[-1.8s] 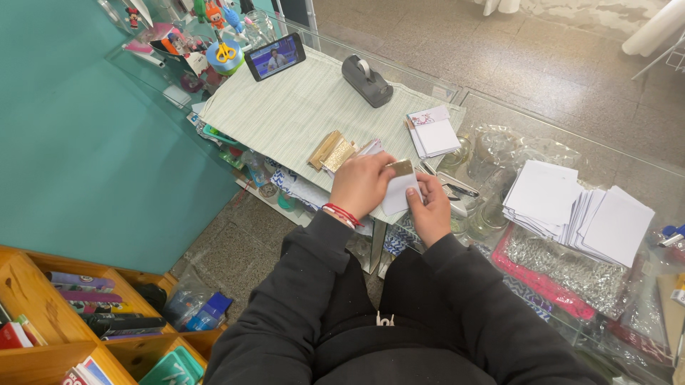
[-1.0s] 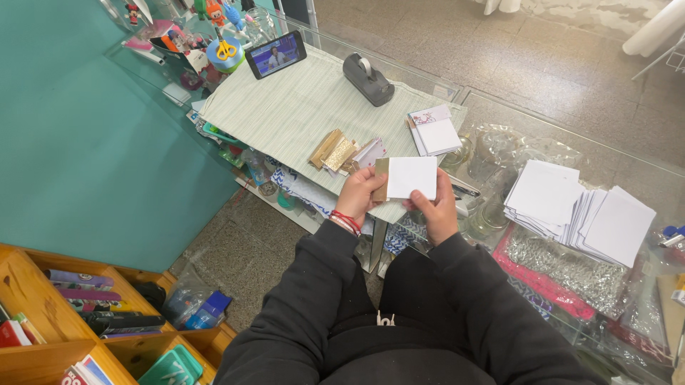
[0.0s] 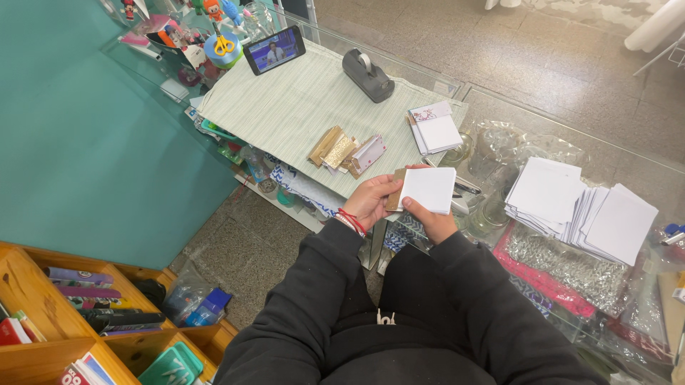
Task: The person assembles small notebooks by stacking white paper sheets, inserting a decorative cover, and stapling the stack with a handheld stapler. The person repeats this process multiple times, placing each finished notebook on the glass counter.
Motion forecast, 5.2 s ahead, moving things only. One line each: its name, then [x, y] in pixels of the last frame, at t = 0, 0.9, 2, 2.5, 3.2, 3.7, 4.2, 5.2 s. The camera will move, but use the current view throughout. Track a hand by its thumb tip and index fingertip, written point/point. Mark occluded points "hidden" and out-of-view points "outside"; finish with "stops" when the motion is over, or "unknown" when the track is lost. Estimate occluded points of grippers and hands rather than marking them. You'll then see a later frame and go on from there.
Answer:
white notebook with gold cover strip: [424, 189] [419, 192] [416, 172] [413, 172] [387, 148] [388, 149] [386, 149] [382, 146]
metal plier stapler: [462, 194] [462, 194] [462, 194] [462, 194] [462, 194] [434, 185] [430, 185] [417, 184]
left hand: [403, 181]/[401, 181] [401, 177]/[402, 177] [395, 180]/[391, 176] [411, 194]/[406, 188] [396, 166]/[390, 164] [397, 167]/[391, 167] [396, 166]/[390, 164] [394, 163]/[390, 160]
right hand: [402, 202]/[415, 166] [381, 219]/[404, 166] [415, 182]/[418, 175] [425, 179]/[433, 169] [407, 202]/[408, 181] [420, 188]/[448, 160] [420, 189]/[451, 177] [418, 181]/[428, 189]

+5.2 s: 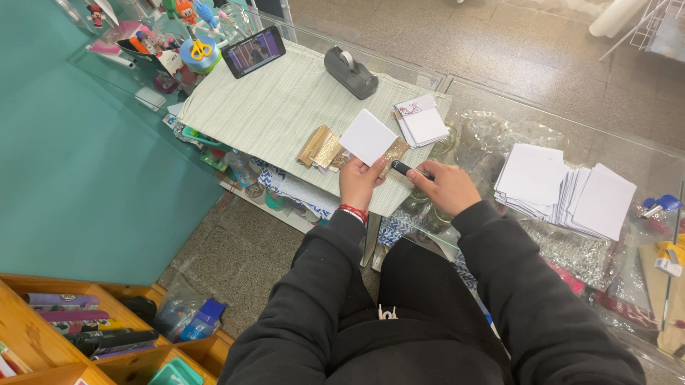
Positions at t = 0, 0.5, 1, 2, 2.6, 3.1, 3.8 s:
white notebook with gold cover strip: [371, 141] [373, 142] [374, 142] [372, 142] [379, 137] [377, 138] [384, 135]
left hand: [385, 157]/[380, 155] [386, 158]/[381, 157] [387, 159]/[382, 159] [384, 159]/[378, 157] [388, 159]/[385, 161] [389, 163]/[388, 166] [391, 164]/[384, 160]
right hand: [410, 173]/[420, 181] [403, 187]/[421, 185] [405, 186]/[419, 185] [400, 183]/[416, 186] [401, 178]/[416, 184] [401, 178]/[415, 182] [403, 200]/[424, 172]

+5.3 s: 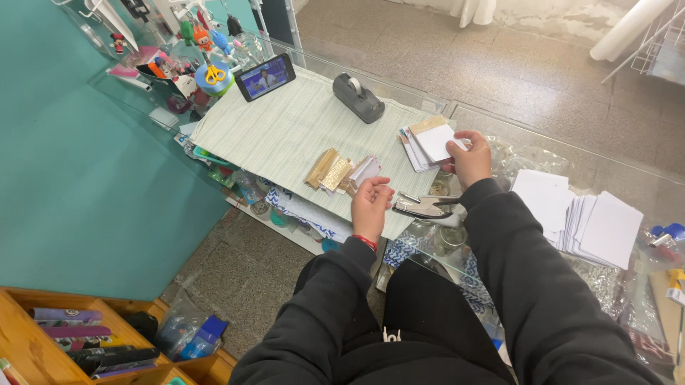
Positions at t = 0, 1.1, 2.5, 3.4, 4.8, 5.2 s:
white notebook with gold cover strip: [438, 139] [424, 124] [423, 138] [427, 145] stops
left hand: [386, 188]/[387, 179] [392, 196]/[397, 190] [394, 198]/[400, 194] stops
right hand: [449, 144]/[456, 136] [435, 136]/[434, 125] [401, 152]/[432, 121] [471, 202]/[476, 176] [526, 220]/[527, 212] [531, 231]/[528, 214]

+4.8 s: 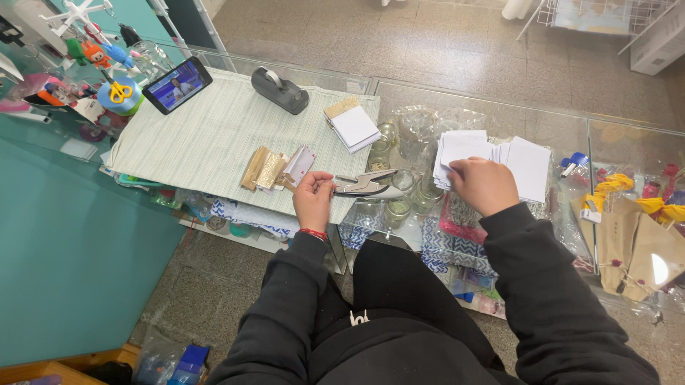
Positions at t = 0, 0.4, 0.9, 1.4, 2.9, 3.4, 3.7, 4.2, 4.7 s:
small stack of white paper sheets: [460, 157] [460, 158] [438, 154] [368, 187] [370, 189] [370, 193] stops
left hand: [329, 184]/[333, 178] [329, 184]/[332, 179] [348, 185]/[352, 181] [370, 193]/[366, 186] [383, 188]/[371, 188] [383, 183]/[375, 187] [362, 165]/[372, 179] [378, 183]/[370, 186] [378, 184]/[371, 186]
right hand: [452, 175]/[452, 168] [459, 185]/[454, 170] [459, 171]/[448, 156] [393, 219]/[394, 179] [456, 180]/[454, 168] [460, 175]/[451, 165] [391, 202]/[373, 188] [452, 170]/[466, 129] [453, 171]/[464, 133]

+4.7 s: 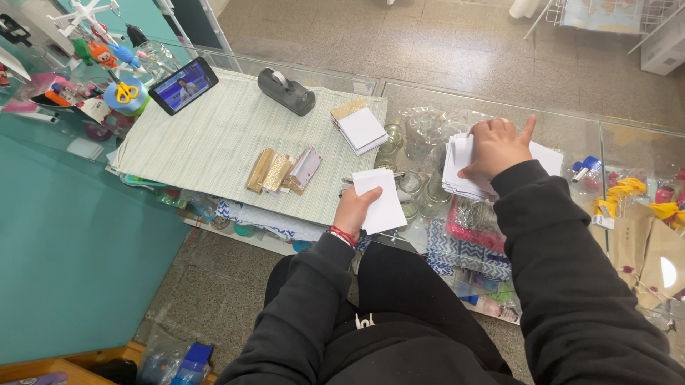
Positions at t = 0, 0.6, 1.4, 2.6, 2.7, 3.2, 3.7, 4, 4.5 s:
small stack of white paper sheets: [379, 200] [383, 191] [321, 193] [324, 193] [324, 194] [325, 193] [324, 191] [338, 187] [392, 195]
left hand: [386, 188]/[378, 189] [382, 180]/[387, 184] [318, 183]/[324, 181] [321, 184]/[328, 183] [321, 184]/[328, 183] [323, 186]/[330, 185] [319, 185]/[328, 184] [328, 182]/[338, 175] [390, 206]/[388, 195]
right hand: [462, 175]/[473, 136] [422, 181]/[415, 173] [393, 193]/[354, 207] [357, 231]/[345, 202] [357, 232]/[344, 203] [362, 223]/[365, 212] [383, 194]/[387, 198] [393, 197]/[388, 172] [399, 210]/[404, 177]

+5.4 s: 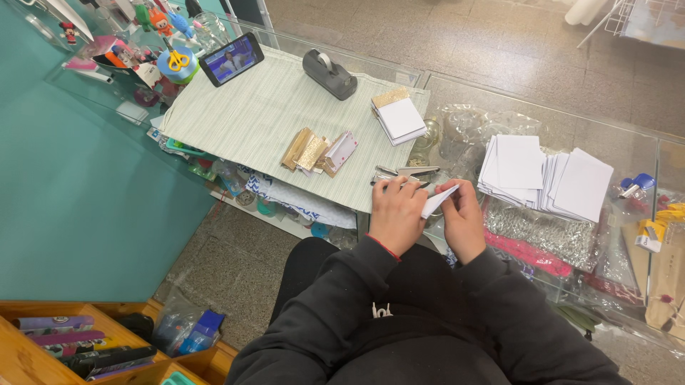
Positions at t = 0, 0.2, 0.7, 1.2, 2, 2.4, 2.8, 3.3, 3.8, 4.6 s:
small stack of white paper sheets: [438, 200] [431, 195] [422, 188] [421, 189] [416, 191] [416, 192] [415, 196] [417, 197] stops
pale pink patterned cover strip: [341, 151] [341, 151] [341, 151] [341, 151] [343, 147] [367, 146] [416, 174] [417, 176] [418, 170] [417, 177]
left hand: [419, 206]/[425, 195] [421, 203]/[424, 186] [412, 195]/[407, 178] [409, 196]/[405, 181] [338, 160]/[332, 145] [356, 152]/[357, 147] [404, 171]/[408, 164] [402, 175]/[405, 168] [404, 178]/[409, 161] [404, 176]/[401, 172]
right hand: [442, 195]/[442, 188] [441, 198]/[440, 187] [434, 200]/[437, 168] [431, 199]/[424, 190] [427, 195]/[423, 185] [427, 195]/[423, 184] [425, 196]/[421, 186] [427, 196]/[424, 183] [435, 194]/[434, 172] [435, 195]/[431, 176]

